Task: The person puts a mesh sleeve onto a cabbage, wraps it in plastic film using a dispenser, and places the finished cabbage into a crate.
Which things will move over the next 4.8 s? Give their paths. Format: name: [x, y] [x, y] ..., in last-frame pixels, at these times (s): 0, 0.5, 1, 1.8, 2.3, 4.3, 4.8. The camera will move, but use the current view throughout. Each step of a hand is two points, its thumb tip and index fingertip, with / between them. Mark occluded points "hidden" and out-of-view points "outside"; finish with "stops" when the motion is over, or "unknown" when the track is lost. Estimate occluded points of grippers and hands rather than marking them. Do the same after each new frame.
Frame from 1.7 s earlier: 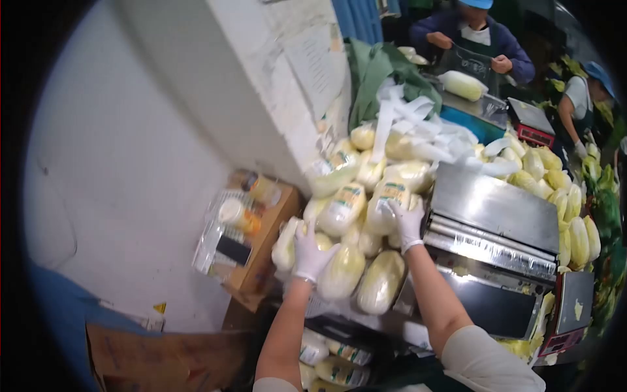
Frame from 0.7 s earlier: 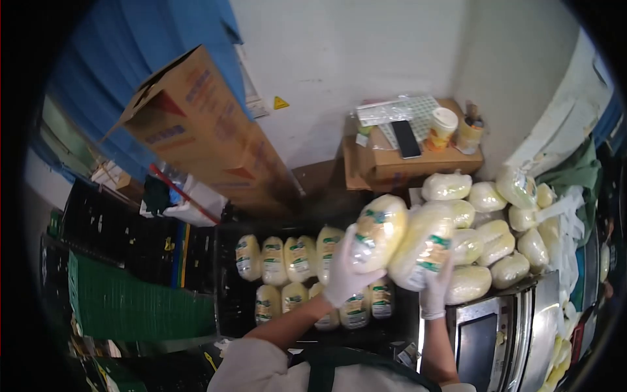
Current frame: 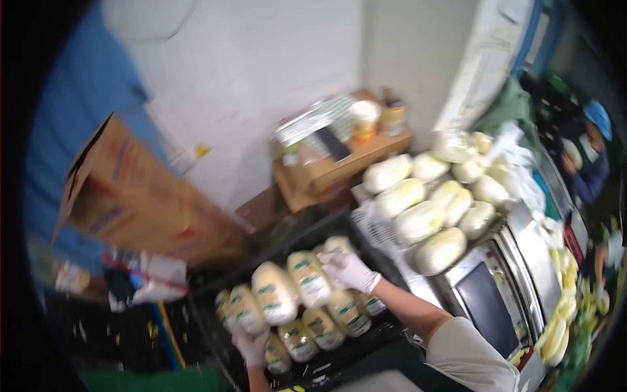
wrapped cabbage with label: [309, 277] [309, 277] [309, 277] [309, 277] [309, 277] hidden outside
wrapped cabbage with label: [338, 257] [333, 265] [333, 265] [333, 265] [333, 265] hidden outside
wrapped cabbage with label: [247, 310] [238, 312] [238, 312] [238, 312] [238, 312] hidden outside
wrapped cabbage with label: [275, 292] [275, 292] [275, 292] [275, 292] [275, 292] hidden outside
wrapped cabbage with label: [453, 146] hidden hidden [284, 352] [288, 349] hidden outside
black plastic crate: [299, 304] [299, 304] [299, 304] [299, 304] [301, 269] hidden outside

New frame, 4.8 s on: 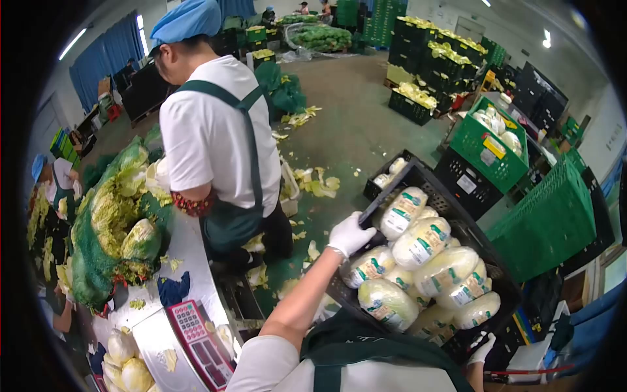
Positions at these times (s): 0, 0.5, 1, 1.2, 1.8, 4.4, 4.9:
wrapped cabbage with label: [464, 288] [425, 214] [421, 182] [418, 170] [403, 174] hidden hidden
wrapped cabbage with label: [477, 311] [444, 220] [422, 175] [413, 160] [403, 168] hidden hidden
wrapped cabbage with label: [421, 242] [389, 199] [397, 164] [400, 152] [402, 146] hidden hidden
wrapped cabbage with label: [447, 270] [403, 221] [399, 181] [397, 167] [389, 155] hidden hidden
wrapped cabbage with label: [388, 305] [371, 235] [369, 181] [368, 164] [369, 143] hidden hidden
black plastic crate: [423, 269] [399, 219] [399, 182] [399, 170] [389, 167] [381, 201] [381, 201]
left hand: [375, 231]/[363, 219] [354, 173]/[346, 172] unknown
right hand: [492, 332]/[485, 335] [461, 250]/[456, 253] unknown

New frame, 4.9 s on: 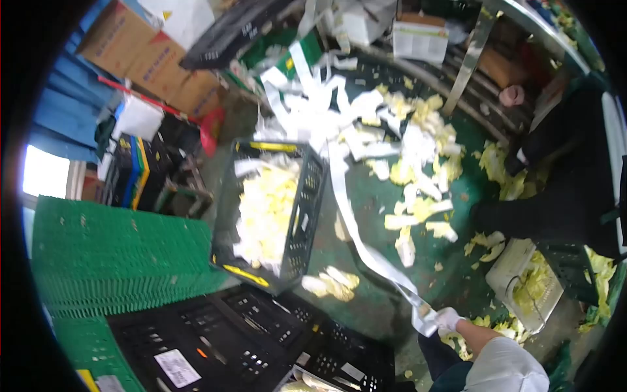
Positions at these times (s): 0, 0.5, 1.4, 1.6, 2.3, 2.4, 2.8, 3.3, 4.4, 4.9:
long strip of sticker labels: hidden [371, 250] outside outside outside outside outside outside stops
black folding plastic crate: [235, 29] [235, 29] [235, 29] [235, 29] [235, 29] [235, 29] [235, 29] [245, 20] [215, 9] [217, 13]

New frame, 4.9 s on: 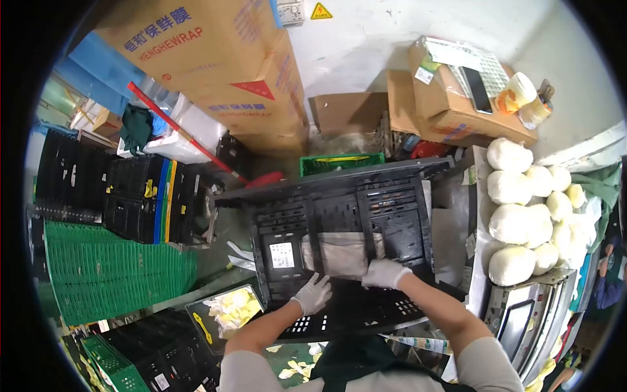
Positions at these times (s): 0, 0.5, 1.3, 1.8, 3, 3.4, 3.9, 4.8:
black folding plastic crate: [338, 250] [339, 246] [391, 233] [517, 314] [552, 343] stops
pale yellow napa cabbage: [556, 388] [556, 388] [556, 388] [556, 388] outside hidden outside outside
white foam mesh sleeve: hidden hidden hidden hidden [567, 323] [567, 323] [572, 323] outside
left hand: [326, 304]/[330, 293] [334, 294]/[325, 291] [255, 281]/[259, 260] [363, 274]/[367, 249] unknown
right hand: [362, 286]/[374, 281] [389, 252]/[401, 243] [474, 236]/[487, 227] [474, 327]/[478, 319] outside outside outside outside

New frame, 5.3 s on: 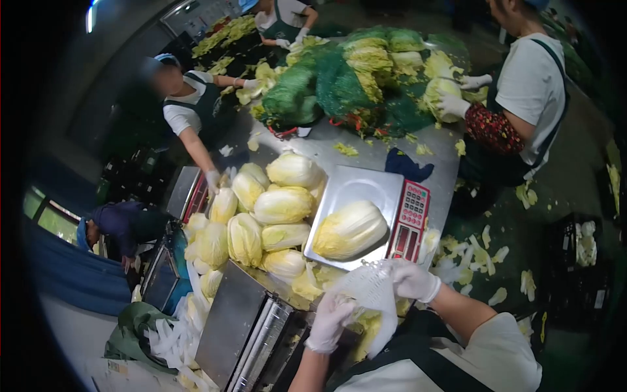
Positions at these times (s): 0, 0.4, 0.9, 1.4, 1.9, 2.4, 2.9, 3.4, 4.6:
pale yellow napa cabbage: [350, 230] [351, 227] [296, 285] [284, 378] [223, 374] [220, 338] stops
white foam mesh sleeve: [370, 299] [373, 236] [299, 287] [285, 375] [222, 373] [219, 340] stops
left hand: [346, 302]/[344, 286] [332, 250]/[313, 235] [289, 281]/[295, 264] [267, 372]/[272, 360] [211, 380]/[212, 366] [200, 361]/[204, 353] [235, 386]/[240, 376] [226, 378]/[210, 366] [230, 352]/[201, 335]
right hand: [384, 289]/[371, 286] [388, 210]/[387, 211] [311, 246]/[297, 257] [250, 329]/[254, 340] [221, 379]/[201, 361] [211, 325]/[208, 313] [269, 318]/[257, 327] [250, 357]/[237, 349] [248, 381]/[226, 359]

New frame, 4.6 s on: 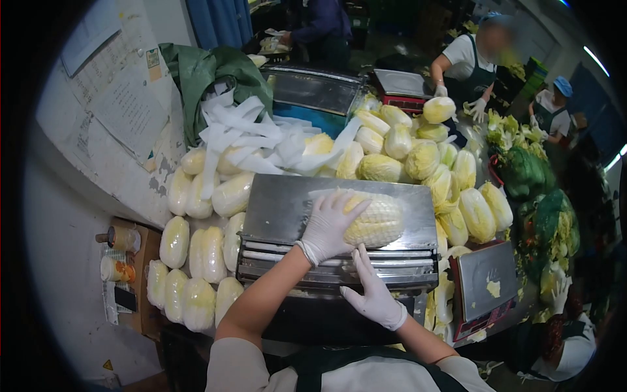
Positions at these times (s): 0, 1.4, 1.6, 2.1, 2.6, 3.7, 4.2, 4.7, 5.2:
pale yellow napa cabbage: [362, 220] [361, 218] [361, 220] [361, 220] [358, 213] [362, 347] [350, 355] [384, 373] [389, 388]
white foam mesh sleeve: [361, 220] [359, 217] [357, 219] [357, 219] [357, 213] [362, 347] [350, 355] [384, 373] [389, 388]
clear plastic wrapping film: [338, 267] [338, 267] [338, 267] [338, 257] [343, 221] [345, 340] [336, 347] [360, 356] [380, 371]
left hand: [357, 244]/[368, 201] [351, 244]/[367, 199] [304, 250]/[335, 225] [293, 269]/[307, 264] [320, 215]/[325, 191] [283, 336]/[283, 347] [336, 338]/[338, 346] [414, 353]/[425, 350] [374, 355]/[396, 351]
right hand: [344, 291]/[358, 250] [374, 351]/[373, 353] [444, 292]/[437, 285] [411, 273]/[404, 270] [390, 218]/[390, 185] [428, 327]/[417, 337] [364, 346]/[360, 347] [399, 347]/[385, 345] outside

